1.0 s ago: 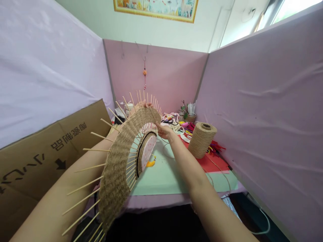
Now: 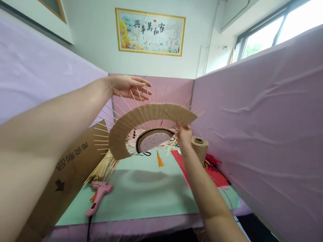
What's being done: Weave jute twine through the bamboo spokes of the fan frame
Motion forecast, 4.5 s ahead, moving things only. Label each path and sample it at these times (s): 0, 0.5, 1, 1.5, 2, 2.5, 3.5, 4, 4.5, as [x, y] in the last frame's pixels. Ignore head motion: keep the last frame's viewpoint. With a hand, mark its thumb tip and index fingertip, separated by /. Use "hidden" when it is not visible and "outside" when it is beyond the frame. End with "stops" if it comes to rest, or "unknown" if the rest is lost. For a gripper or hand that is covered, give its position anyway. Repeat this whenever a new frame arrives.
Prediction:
woven jute and bamboo fan frame: [150, 124] [158, 138] [158, 138] [154, 149] [156, 150] [154, 149] [153, 147] stops
strand of jute twine: [174, 120] [173, 139] [178, 146] [170, 159] [176, 163] [173, 157] [181, 158] [194, 145] [197, 159]
left hand: [144, 84]/[146, 88] [153, 120]/[149, 108] [158, 111]/[157, 117] [155, 126]/[154, 131] [161, 129]/[159, 133] [162, 129]/[160, 130] [173, 147]/[173, 145] stops
right hand: [178, 121]/[180, 123] [180, 144]/[183, 148] [183, 154]/[186, 159] [173, 176]/[175, 177] [187, 189]/[190, 182] [173, 157]/[172, 160] [183, 160]/[181, 160] [195, 147]/[192, 148] [198, 160]/[197, 161]

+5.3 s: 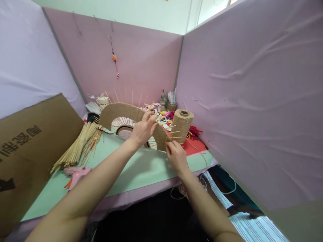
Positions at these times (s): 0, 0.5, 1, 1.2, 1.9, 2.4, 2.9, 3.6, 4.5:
strand of jute twine: [168, 142] [169, 143] [184, 142] [182, 145] [181, 148] [179, 146] [178, 145] [176, 149] [177, 153]
left hand: [155, 125]/[157, 116] [167, 134]/[170, 128] [167, 133]/[168, 130] [166, 132]/[167, 130] [161, 127]/[162, 123] [159, 124]/[160, 120] [158, 124]/[159, 121] [156, 124]/[158, 119] [156, 127]/[157, 122]
right hand: [168, 146]/[165, 147] [169, 148]/[165, 146] [186, 144]/[184, 145] [183, 149]/[180, 147] [183, 149]/[181, 150] [184, 152]/[180, 145] [184, 151]/[178, 145] [183, 156]/[176, 149] [177, 153]/[178, 154]

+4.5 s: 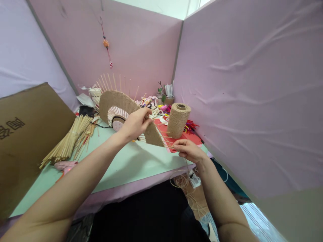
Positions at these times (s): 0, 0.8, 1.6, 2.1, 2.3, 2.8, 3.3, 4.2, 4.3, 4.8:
woven jute and bamboo fan frame: [126, 113] [126, 108] [137, 117] stops
strand of jute twine: [172, 147] [164, 135] [166, 145] [166, 147] [166, 147] [174, 144] [176, 141] [178, 136] [178, 136] [180, 134]
left hand: [151, 120]/[152, 116] [150, 101]/[149, 95] [155, 130]/[163, 128] [156, 133]/[164, 130] [157, 134]/[162, 130] [158, 135]/[162, 130] [158, 135]/[162, 130] [160, 137]/[166, 133] stops
right hand: [173, 147]/[173, 148] [164, 136]/[161, 137] [168, 148]/[166, 145] [168, 151]/[165, 148] [168, 151]/[165, 148] [175, 147]/[173, 145] [175, 140]/[176, 143] [175, 135]/[177, 140] [177, 135]/[179, 140] [182, 135]/[181, 136]

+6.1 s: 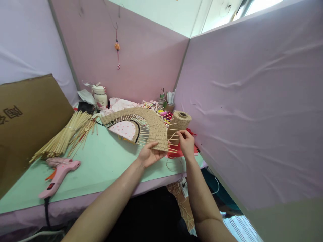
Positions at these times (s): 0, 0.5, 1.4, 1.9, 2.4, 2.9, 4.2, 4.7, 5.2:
woven jute and bamboo fan frame: [140, 123] [139, 128] [135, 136] [134, 138] [134, 139] [134, 140] [135, 140] [153, 128] [170, 118]
strand of jute twine: [178, 133] [165, 136] [172, 142] [168, 136] [168, 133] [159, 137] [147, 115] [157, 142] [168, 173]
black scissors: hidden hidden hidden hidden hidden hidden [110, 125] [119, 129] [99, 106]
left hand: [159, 143]/[165, 139] [149, 152]/[157, 143] [136, 165]/[153, 155] [135, 168]/[151, 159] [133, 169]/[150, 162] [132, 170]/[149, 163] [125, 167]/[122, 157] [124, 134]/[123, 126] [115, 114]/[111, 108]
right hand: [177, 132]/[177, 134] [163, 136]/[164, 139] [174, 142]/[174, 145] [169, 136]/[169, 139] [168, 132]/[172, 134] [158, 135]/[159, 138] [145, 112]/[144, 115] unknown

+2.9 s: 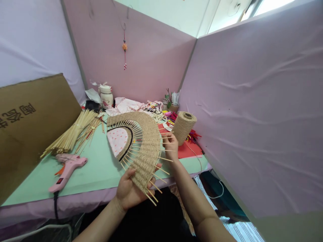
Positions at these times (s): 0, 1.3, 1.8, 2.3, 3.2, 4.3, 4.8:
woven jute and bamboo fan frame: [139, 138] [142, 139] [160, 128] [177, 118] [135, 133] [129, 133] [127, 132]
strand of jute twine: [164, 136] [154, 114] [163, 142] [173, 173] [150, 137] [143, 140] [145, 138]
black scissors: hidden [117, 123] [124, 128] [106, 104] hidden hidden hidden
left hand: [137, 168]/[154, 163] [131, 165]/[127, 155] [129, 133]/[128, 125] [121, 112]/[117, 107] [127, 159]/[131, 143] [123, 128]/[134, 113] [125, 128]/[132, 118]
right hand: [163, 134]/[164, 137] [152, 112]/[151, 114] unknown

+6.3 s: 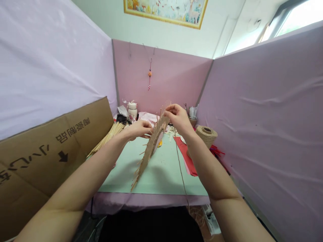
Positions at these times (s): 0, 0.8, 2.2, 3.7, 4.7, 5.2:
strand of jute twine: [176, 140] [175, 144] [175, 144] [173, 127] [177, 137] [180, 133]
left hand: [155, 133]/[153, 132] [155, 133]/[154, 133] [155, 116]/[158, 113] [154, 112]/[157, 113] [159, 112]/[162, 109] [161, 113]/[163, 110]
right hand: [165, 112]/[165, 110] [168, 116]/[165, 118] [165, 111]/[164, 112] [160, 98]/[162, 96] [164, 117]/[169, 119] [169, 105]/[170, 108]

